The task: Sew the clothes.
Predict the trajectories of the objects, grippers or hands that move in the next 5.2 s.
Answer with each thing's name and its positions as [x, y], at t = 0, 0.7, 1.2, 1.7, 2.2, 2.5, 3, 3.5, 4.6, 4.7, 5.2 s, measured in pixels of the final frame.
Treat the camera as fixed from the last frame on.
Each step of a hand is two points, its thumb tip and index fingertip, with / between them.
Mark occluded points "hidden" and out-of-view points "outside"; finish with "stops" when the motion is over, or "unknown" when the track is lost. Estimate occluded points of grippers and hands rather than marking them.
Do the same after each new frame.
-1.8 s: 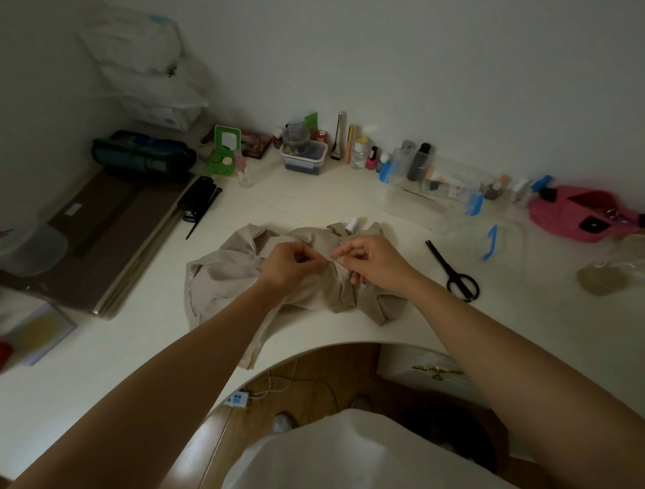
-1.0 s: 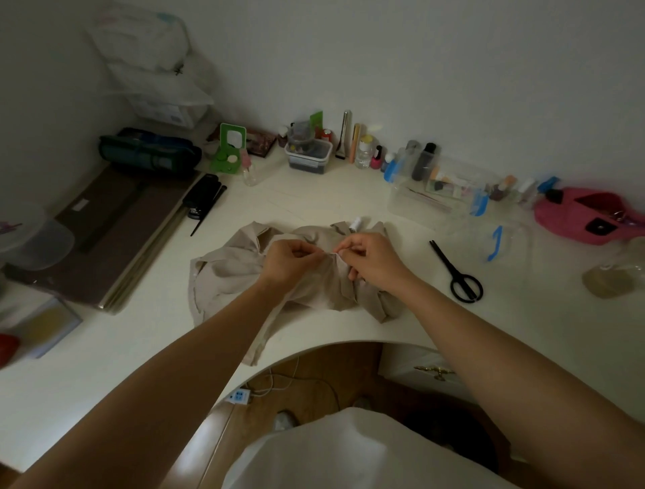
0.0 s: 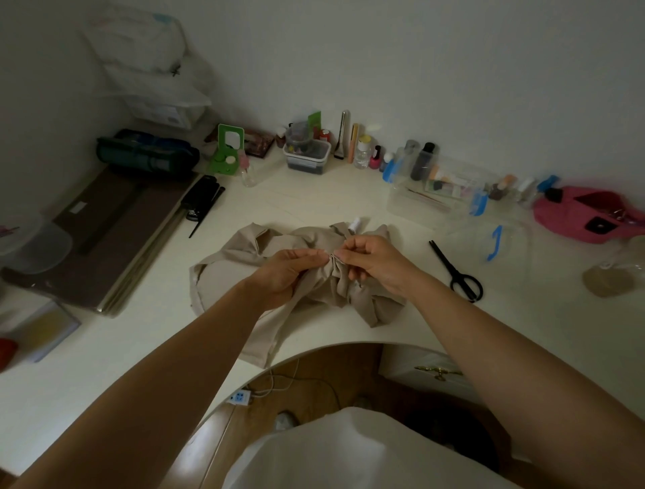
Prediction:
sewing needle with white thread: [333, 255] [333, 255] [328, 247] [457, 186] [331, 257] [335, 254] [385, 227] [335, 248] [336, 261] [342, 256] [337, 259]
left hand: [328, 259]/[335, 264] [327, 258]/[331, 264] [327, 252]/[326, 259] [320, 255]/[319, 261] [322, 251]/[321, 261] [327, 252]/[324, 262] [324, 250]/[322, 257] [323, 250]/[321, 259] [319, 261]/[319, 266] [318, 263]/[317, 267] [318, 274]/[318, 262]
right hand: [336, 255]/[335, 257] [336, 255]/[332, 251] [330, 247]/[327, 240] [454, 181]/[446, 178] [330, 261]/[332, 258] [334, 257]/[334, 259] [384, 226]/[382, 211] [333, 250]/[334, 251] [333, 264]/[331, 265] [340, 258]/[342, 264] [333, 260]/[330, 261]

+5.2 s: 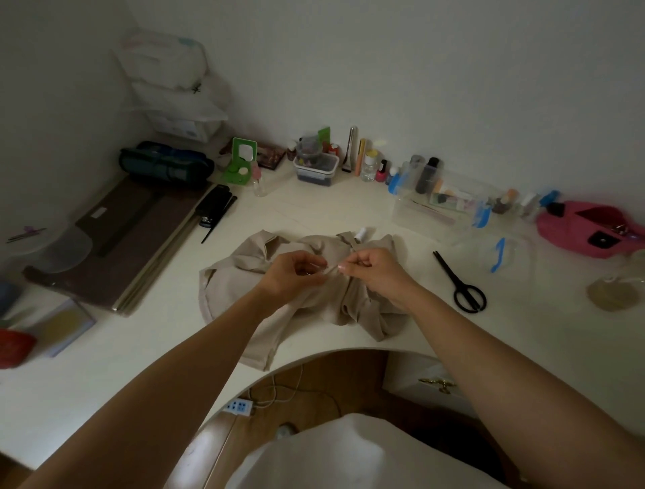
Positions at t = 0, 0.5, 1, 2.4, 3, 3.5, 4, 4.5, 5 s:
sewing needle with white thread: [343, 264] [342, 263] [346, 264] [338, 266] [341, 266] [357, 255] [346, 268] [340, 270] [341, 271]
left hand: [325, 278]/[325, 267] [313, 274]/[319, 277] [316, 276]/[317, 274] [327, 268]/[327, 271] [336, 268]/[333, 268] [331, 263]/[330, 265] stops
right hand: [339, 266]/[336, 266] [340, 265]/[338, 267] [343, 265]/[342, 268] [338, 269]/[334, 265] [339, 269]/[336, 268] [365, 256]/[353, 253] [349, 268]/[344, 269] [349, 271]/[339, 268] [346, 271]/[333, 257]

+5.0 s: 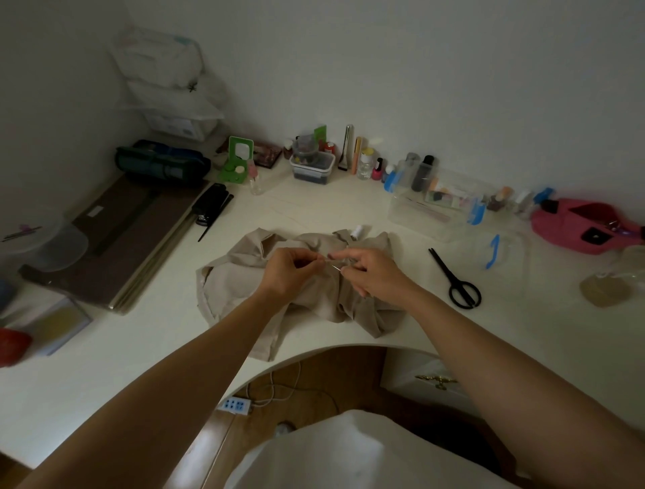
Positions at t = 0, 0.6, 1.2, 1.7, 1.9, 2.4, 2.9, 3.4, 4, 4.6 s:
sewing needle with white thread: [337, 267] [329, 263] [332, 265] [332, 263] [330, 263] [332, 262] [333, 261] [329, 261] [331, 258] [331, 253]
right hand: [341, 267]/[329, 253] [336, 262]/[329, 264] [342, 264]/[332, 264] [343, 264]/[331, 263] [343, 263]/[331, 263] [344, 261]/[333, 263] [340, 258]/[334, 261] [342, 258]/[329, 259] [343, 259]/[331, 259] [336, 254]/[333, 254]

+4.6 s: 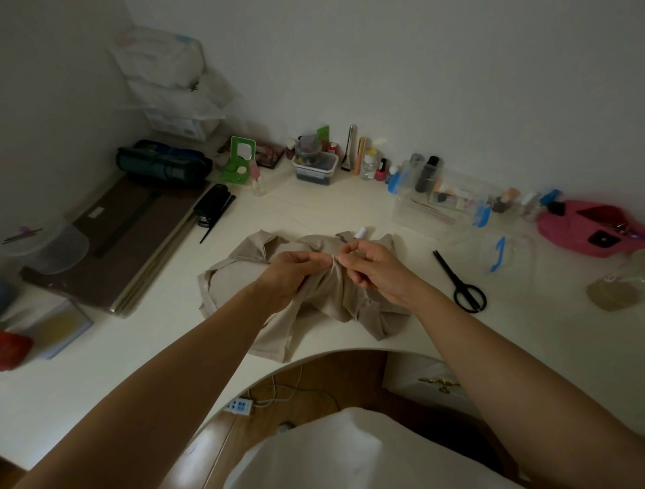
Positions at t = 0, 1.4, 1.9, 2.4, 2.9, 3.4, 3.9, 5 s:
sewing needle with white thread: [335, 257] [513, 229] [337, 259] [414, 224] [340, 250] [365, 240] [350, 259] [347, 255]
left hand: [328, 261]/[334, 265] [317, 253]/[321, 266] [325, 253]/[326, 262] [319, 256]/[322, 266] [322, 254]/[324, 264] [319, 253]/[322, 265] [319, 254]/[317, 269] [316, 255]/[317, 264]
right hand: [341, 258]/[337, 258] [508, 220]/[501, 218] [334, 265]/[335, 262] [404, 220]/[403, 219] [338, 252]/[337, 248] [361, 240]/[360, 242] [340, 259]/[351, 275] [344, 258]/[340, 266]

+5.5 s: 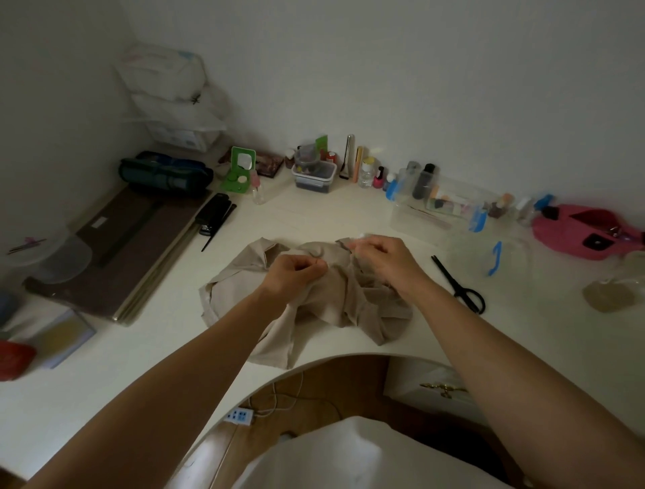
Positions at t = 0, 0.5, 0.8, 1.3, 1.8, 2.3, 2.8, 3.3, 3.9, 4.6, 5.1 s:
sewing needle with white thread: [355, 247] [336, 270] [345, 262] [341, 266] [343, 265] [342, 264] [342, 265] [342, 263] [331, 263] stops
left hand: [326, 263]/[321, 274] [327, 288]/[327, 277] [297, 286]/[303, 282] [322, 267]/[319, 271] [319, 267]/[322, 271] [330, 267]/[328, 271] [333, 266]/[334, 269] [326, 262]/[328, 267] [324, 263]/[327, 266] [321, 260]/[320, 262] [320, 260]/[317, 262]
right hand: [355, 247]/[345, 245] [332, 274]/[330, 275] [342, 266]/[341, 269] [337, 269]/[337, 270] [339, 268]/[338, 268] [339, 267]/[338, 267] [340, 267]/[339, 266] [346, 266]/[339, 267] [345, 271]/[334, 264] [339, 267]/[329, 266] [336, 262]/[327, 261]

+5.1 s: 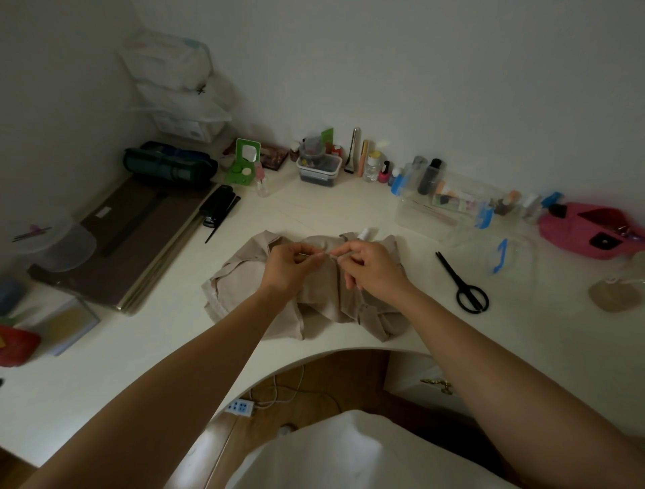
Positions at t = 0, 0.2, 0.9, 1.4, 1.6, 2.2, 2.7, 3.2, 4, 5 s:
sewing needle with white thread: [332, 255] [333, 257] [333, 259] [335, 256] [338, 258] [338, 259] [338, 259] [338, 256] [338, 252] [495, 217]
left hand: [324, 253]/[321, 255] [323, 253]/[321, 255] [323, 253]/[325, 258] [325, 256]/[327, 259] [326, 255]/[325, 259] [328, 256]/[328, 257] [326, 255]/[326, 260] [330, 260]/[333, 265] [333, 255]/[339, 263] [316, 248]/[318, 256]
right hand: [341, 256]/[331, 254] [343, 255]/[331, 255] [347, 258]/[331, 259] [347, 257]/[333, 257] [350, 257]/[337, 258] [346, 253]/[334, 255] [348, 255]/[334, 257] [349, 258]/[337, 258] [343, 254]/[338, 251] [484, 212]/[478, 211]

